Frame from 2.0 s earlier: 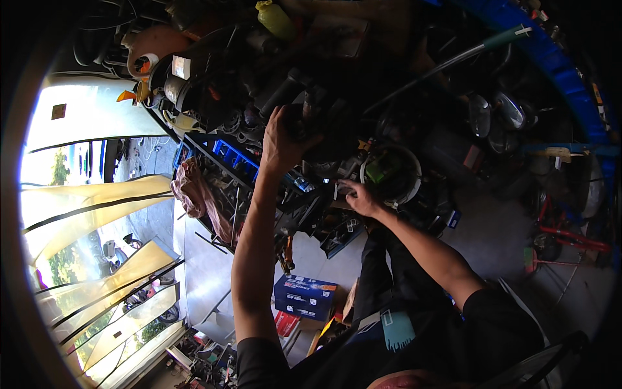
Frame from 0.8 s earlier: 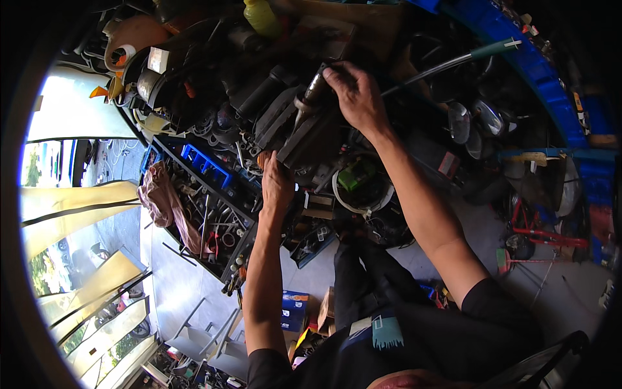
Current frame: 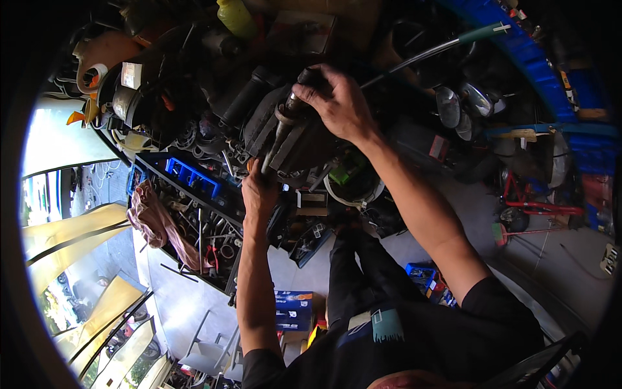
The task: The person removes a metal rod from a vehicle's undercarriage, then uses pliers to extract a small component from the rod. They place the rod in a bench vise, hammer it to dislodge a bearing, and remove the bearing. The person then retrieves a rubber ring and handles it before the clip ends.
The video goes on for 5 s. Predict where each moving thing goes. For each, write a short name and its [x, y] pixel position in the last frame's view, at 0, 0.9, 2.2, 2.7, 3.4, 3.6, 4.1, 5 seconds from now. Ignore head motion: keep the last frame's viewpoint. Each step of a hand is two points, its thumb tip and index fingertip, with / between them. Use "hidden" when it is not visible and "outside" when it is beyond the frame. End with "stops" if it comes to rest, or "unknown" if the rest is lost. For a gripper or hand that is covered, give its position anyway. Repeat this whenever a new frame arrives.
steel axle shaft: [282, 131] [277, 146] [297, 367] [248, 380] [193, 365] [177, 361] [154, 356] [154, 383]
dark round outer bearing ring: hidden hidden [286, 343] [230, 375] [166, 320] [144, 319] [128, 321] [135, 370]
small shiny inner bearing ring: [286, 115] [282, 127] [278, 354] [230, 377] [182, 354] [167, 351] [147, 351] [154, 384]
left hand: [272, 169]/[268, 158] [279, 188]/[275, 186] [329, 385]/[334, 388] outside [201, 374]/[208, 376] [184, 369]/[191, 372] [158, 362]/[163, 363] [150, 381]/[151, 380]
right hand: [299, 86]/[305, 81] [279, 102]/[289, 91] [274, 339]/[274, 343] [219, 373]/[227, 374] [159, 313]/[161, 320] [138, 313]/[141, 320] [123, 318]/[127, 323] [134, 370]/[138, 372]

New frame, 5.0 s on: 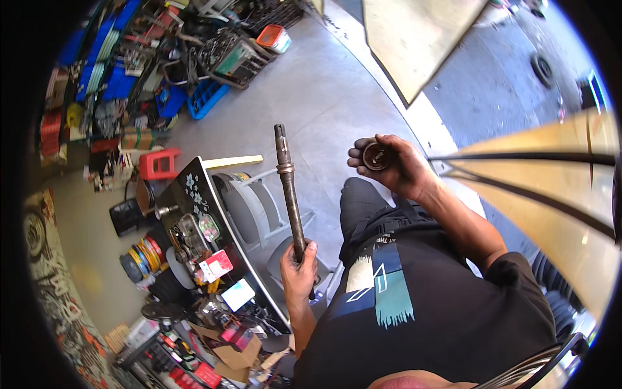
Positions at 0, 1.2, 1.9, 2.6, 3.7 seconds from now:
steel axle shaft: [292, 202] [248, 81] [223, 63] [308, 262] outside
dark round outer bearing ring: [377, 156] [286, 33] hidden hidden hidden
small shiny inner bearing ring: [285, 168] [251, 76] [218, 63] [286, 267] outside
left hand: [314, 245]/[313, 247] [248, 79]/[246, 86] [237, 57]/[238, 62] [364, 230]/[362, 248] outside/[388, 388]
right hand: [380, 137]/[361, 147] [286, 33]/[287, 32] [219, 50]/[218, 63] [269, 272]/[279, 289] outside

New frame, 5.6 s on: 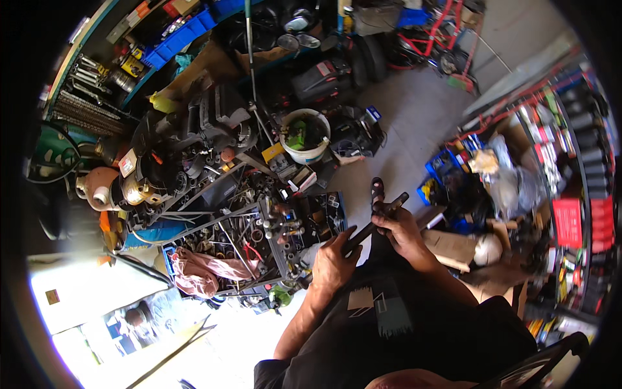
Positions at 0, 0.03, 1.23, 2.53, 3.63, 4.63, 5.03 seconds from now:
steel axle shaft: [364, 233] [365, 227] [351, 158] [225, 123] [230, 115] [236, 135] [240, 124]
small shiny inner bearing ring: [379, 219] [380, 211] [348, 152] [221, 116] [225, 104] [234, 132] [237, 119]
wooden-handled sledge hammer: hidden hidden hidden hidden hidden [180, 114] [166, 127]
left hand: [358, 246]/[353, 226] [361, 240]/[355, 221] [366, 176]/[357, 182] [244, 134]/[236, 139] [240, 131]/[235, 137] [240, 140]/[237, 143] [241, 134]/[238, 140]
right hand: [374, 218]/[377, 209] [374, 211]/[376, 202] [346, 137]/[346, 141] [208, 111]/[210, 107] [255, 96]/[251, 99] [196, 92]/[190, 90] [181, 120]/[173, 122]

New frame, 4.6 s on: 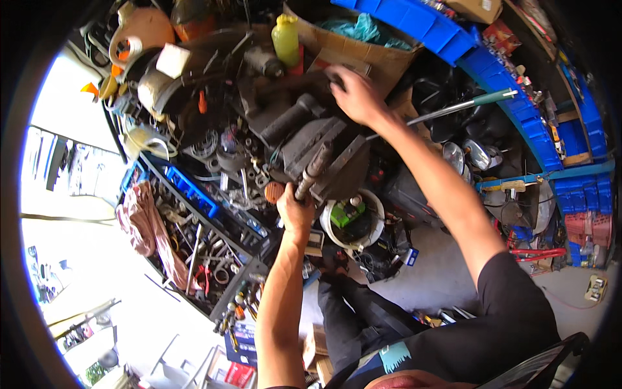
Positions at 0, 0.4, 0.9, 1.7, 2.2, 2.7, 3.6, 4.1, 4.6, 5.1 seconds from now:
steel axle shaft: [307, 181] [324, 177] [330, 174] [324, 175] [318, 171] [314, 170] [312, 170] [310, 173] [316, 170] [315, 170]
wooden-handled sledge hammer: [287, 86] [258, 69] [390, 124] [377, 232] [374, 246] [364, 242] [379, 231] [373, 239] [402, 235] [418, 152]
steel vise handle bar: hidden hidden hidden [366, 210] [329, 222] [341, 208] [341, 204] [324, 227] [359, 223] [330, 233]
left hand: [305, 190]/[299, 190] [313, 188]/[304, 189] [326, 187]/[307, 186] [311, 193]/[308, 185] [311, 189]/[307, 184] [310, 192]/[306, 189] [307, 195]/[300, 194] [307, 194]/[302, 189] [308, 191]/[307, 185] [307, 189]/[305, 187]
right hand: [333, 88]/[330, 75] [280, 86]/[272, 74] [362, 115]/[372, 117] [376, 206]/[370, 202] [375, 237]/[370, 231] [368, 223]/[361, 219] [385, 214]/[378, 214] [378, 221]/[370, 223] [408, 215]/[392, 222] [396, 156]/[404, 156]

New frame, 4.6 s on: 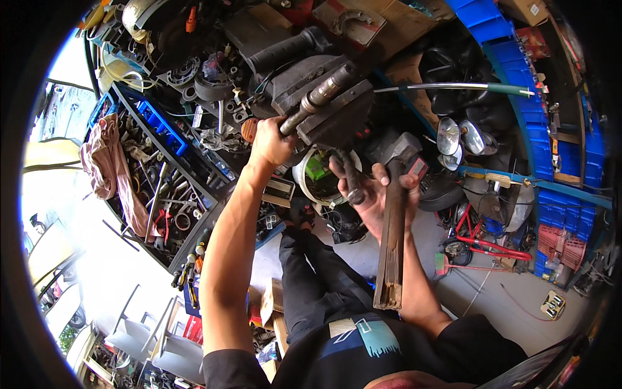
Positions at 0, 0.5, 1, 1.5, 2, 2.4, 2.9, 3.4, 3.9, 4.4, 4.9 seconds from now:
steel axle shaft: [303, 112] [303, 113] [300, 114] [303, 116] [299, 120] [298, 122] [304, 120] [272, 158] [230, 203] [225, 289] outside
small shiny inner bearing ring: [309, 104] [307, 107] [307, 107] [307, 107] [307, 107] [307, 107] [307, 107] [307, 107] [360, 80] [354, 178] [208, 355]
wooden-handled sledge hammer: [395, 199] [441, 111] [419, 95] [419, 84] [437, 82] [429, 95] [496, 59] [538, 73] [384, 97] [401, 174] [240, 331]
steel vise handle bar: [350, 177] [327, 181] [327, 181] [327, 181] [327, 181] [327, 181] [327, 181] [327, 181] hidden hidden hidden
left hand: [291, 134]/[290, 128] [290, 131]/[287, 129] [291, 133]/[287, 131] [293, 134]/[289, 132] [288, 136]/[284, 134] [288, 137]/[284, 134] [291, 136]/[289, 132] [267, 165]/[261, 163] [253, 206]/[251, 221] [255, 295]/[251, 310] [185, 388]/outside
right hand: [405, 178]/[386, 183] [418, 107]/[421, 111] [391, 83]/[413, 92] [388, 78]/[414, 91] [401, 73]/[427, 85] [406, 96]/[422, 95] [447, 40]/[461, 60] [516, 61]/[518, 91] [359, 86]/[367, 78] [385, 146]/[374, 132] [212, 326]/[217, 310]

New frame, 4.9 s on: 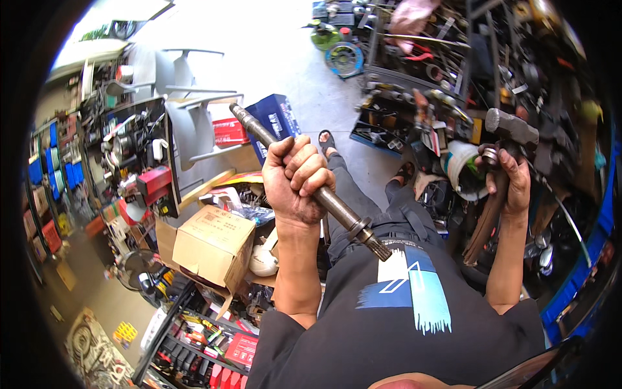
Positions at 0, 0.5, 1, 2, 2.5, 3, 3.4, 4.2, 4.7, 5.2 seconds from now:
steel axle shaft: [309, 181] [162, 95] [148, 16] hidden hidden hidden hidden outside stops
small shiny inner bearing ring: [489, 156] [304, 23] outside hidden hidden hidden hidden hidden hidden hidden
wooden-handled sledge hammer: [501, 175] [304, 16] outside hidden hidden hidden hidden hidden hidden hidden
left hand: [287, 135]/[285, 161] [168, 81]/[164, 97] [154, 14]/[151, 20] unknown
right hand: [506, 150]/[489, 145] [330, 15]/[321, 18] outside unknown

